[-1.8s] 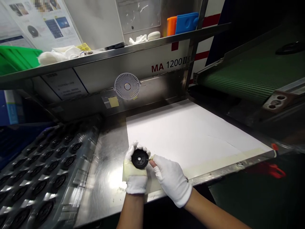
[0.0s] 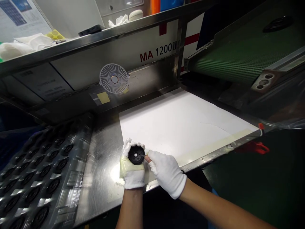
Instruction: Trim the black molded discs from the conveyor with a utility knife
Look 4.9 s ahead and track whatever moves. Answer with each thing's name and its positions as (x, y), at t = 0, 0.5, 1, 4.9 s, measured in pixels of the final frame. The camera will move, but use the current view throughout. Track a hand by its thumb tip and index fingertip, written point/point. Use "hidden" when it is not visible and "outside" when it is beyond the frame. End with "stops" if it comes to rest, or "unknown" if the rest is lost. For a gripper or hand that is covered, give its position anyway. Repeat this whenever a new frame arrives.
left hand: (132, 145)/(129, 141) (129, 145)/(126, 142) (129, 145)/(130, 141) (103, 133)/(100, 129)

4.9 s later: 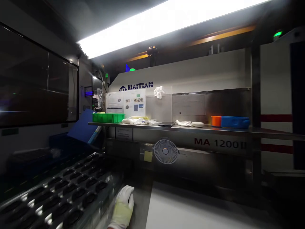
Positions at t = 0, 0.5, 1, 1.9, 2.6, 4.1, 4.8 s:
left hand: (133, 196)/(134, 189) (133, 214)/(138, 205) outside outside outside outside outside

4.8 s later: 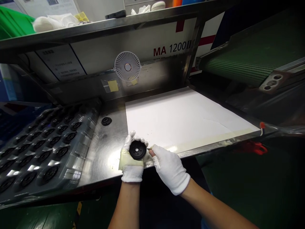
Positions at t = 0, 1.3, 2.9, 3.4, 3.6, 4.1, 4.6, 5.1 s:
black molded disc: (137, 150) (137, 151) (147, 149) (148, 157) (153, 160) (152, 166) stops
utility knife: (148, 149) (145, 152) (209, 152) (210, 147) (199, 148) (183, 152) stops
left hand: (132, 136)/(134, 134) (133, 141)/(135, 134) (140, 142)/(145, 137) (143, 146)/(152, 144) (146, 148)/(156, 145) (147, 148)/(161, 156) (149, 149)/(159, 157) (148, 151)/(163, 161)
right hand: (152, 152)/(152, 156) (149, 155)/(148, 159) (209, 141)/(199, 130) (181, 143)/(177, 148) (170, 151)/(170, 152) (163, 155)/(169, 173) (160, 154)/(165, 171) (157, 159)/(164, 174)

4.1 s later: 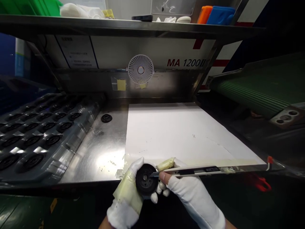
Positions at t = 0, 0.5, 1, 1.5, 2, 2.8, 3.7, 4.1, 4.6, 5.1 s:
utility knife: (186, 172) (186, 174) (183, 172) (178, 170) (183, 172) (181, 170) (183, 172) (180, 170) (190, 167) (185, 176)
left hand: (144, 157)/(158, 169) (147, 159)/(156, 170) (146, 160)/(160, 176) (146, 161)/(163, 181) (148, 161)/(160, 181) (145, 161)/(161, 180) (142, 159)/(160, 174) (144, 159)/(156, 172) (150, 168)/(152, 161) (156, 177)/(152, 169)
right hand: (163, 169)/(165, 193) (160, 168)/(161, 189) (155, 173)/(159, 192) (156, 171)/(162, 193) (158, 170)/(160, 192) (157, 171)/(162, 194) (156, 170)/(160, 190) (155, 171)/(159, 190) (172, 163)/(173, 174) (166, 169)/(167, 176)

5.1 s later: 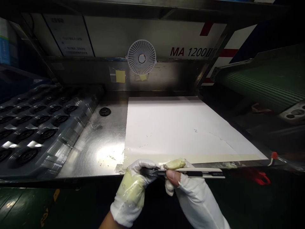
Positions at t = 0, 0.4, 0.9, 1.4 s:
black molded disc: (150, 172) (150, 173) (153, 175) (154, 181)
utility knife: (190, 173) (192, 176) (191, 177) (189, 166)
left hand: (158, 174)/(154, 166) (158, 173)/(154, 165) (159, 178)/(157, 168) (166, 190)/(165, 179)
right hand: (169, 166)/(170, 173) (171, 169)/(172, 174) (171, 173)/(170, 182) (170, 169)/(175, 188)

